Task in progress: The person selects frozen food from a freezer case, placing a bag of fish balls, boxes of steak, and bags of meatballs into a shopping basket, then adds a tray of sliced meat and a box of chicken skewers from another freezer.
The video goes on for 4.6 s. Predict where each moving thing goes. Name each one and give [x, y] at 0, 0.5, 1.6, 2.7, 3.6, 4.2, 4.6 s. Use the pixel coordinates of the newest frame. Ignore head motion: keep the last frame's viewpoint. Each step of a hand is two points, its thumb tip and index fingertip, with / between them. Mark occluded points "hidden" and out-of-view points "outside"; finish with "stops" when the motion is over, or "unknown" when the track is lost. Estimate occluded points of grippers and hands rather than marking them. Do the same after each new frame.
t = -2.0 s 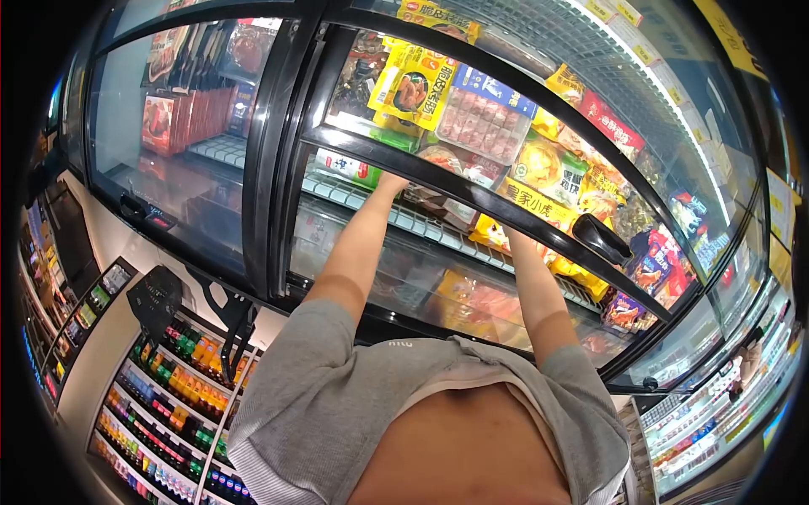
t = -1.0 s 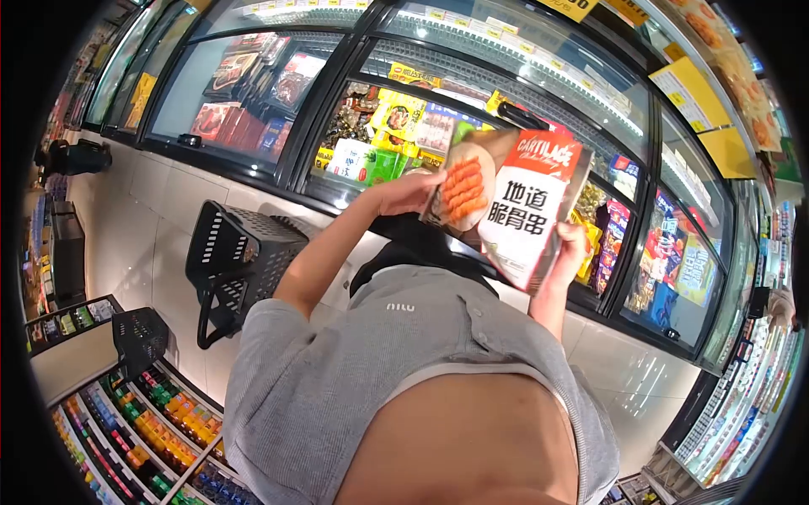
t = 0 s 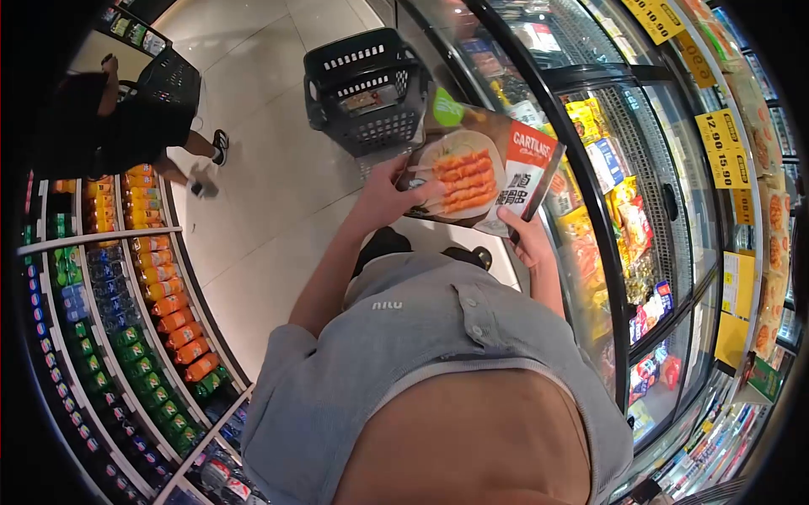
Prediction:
bag of frozen chicken cartilage skewers: [483, 169] [347, 92] [334, 92] [340, 78] hidden hidden hidden
left hand: [438, 186]/[430, 166] [300, 105]/[307, 103] [324, 76]/[323, 84] [285, 115]/[305, 110] [414, 256]/[427, 273] [623, 293]/[635, 313] [674, 245]/[686, 246]
right hand: [501, 210]/[501, 195] [375, 101]/[380, 99] [344, 106]/[344, 110] [334, 116]/[326, 113] [472, 291]/[473, 276] [621, 305]/[627, 296] [687, 247]/[683, 240]

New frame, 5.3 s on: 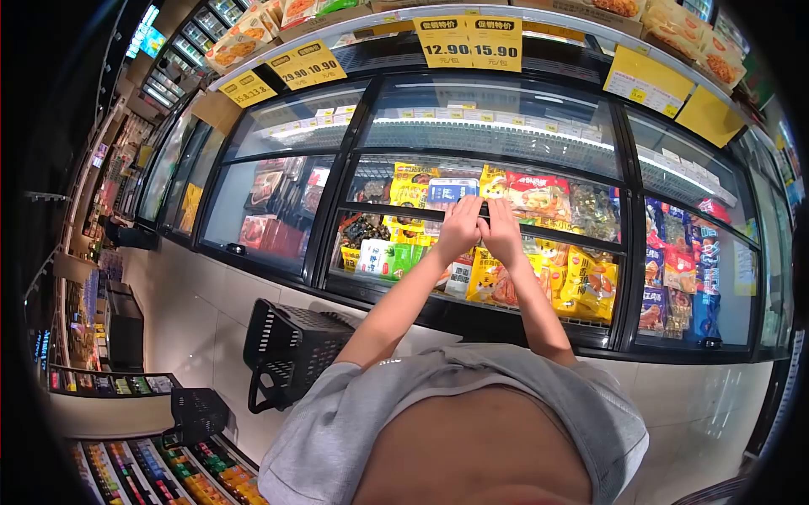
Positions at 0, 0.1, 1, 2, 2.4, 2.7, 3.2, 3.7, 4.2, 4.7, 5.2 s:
sliding glass freezer lid with black handle: [484, 181] [482, 191] [476, 229] [482, 228] [480, 224] [479, 217] stops
left hand: [482, 220]/[483, 197] [477, 243]/[478, 217] [461, 329]/[462, 302] [464, 337]/[463, 307] [465, 340]/[464, 309] [462, 339]/[461, 307] [460, 341]/[460, 307] [465, 348]/[460, 306] [469, 336]/[464, 302] [488, 338]/[472, 316] [598, 387]/[582, 387]
right hand: [480, 221]/[491, 199] [476, 241]/[489, 217] [461, 329]/[475, 301] [462, 333]/[475, 306] [464, 335]/[475, 304] [465, 338]/[474, 303] [462, 339]/[474, 305] [463, 335]/[473, 304] [529, 421]/[534, 416] [549, 481]/[547, 480] [628, 485]/[623, 485]

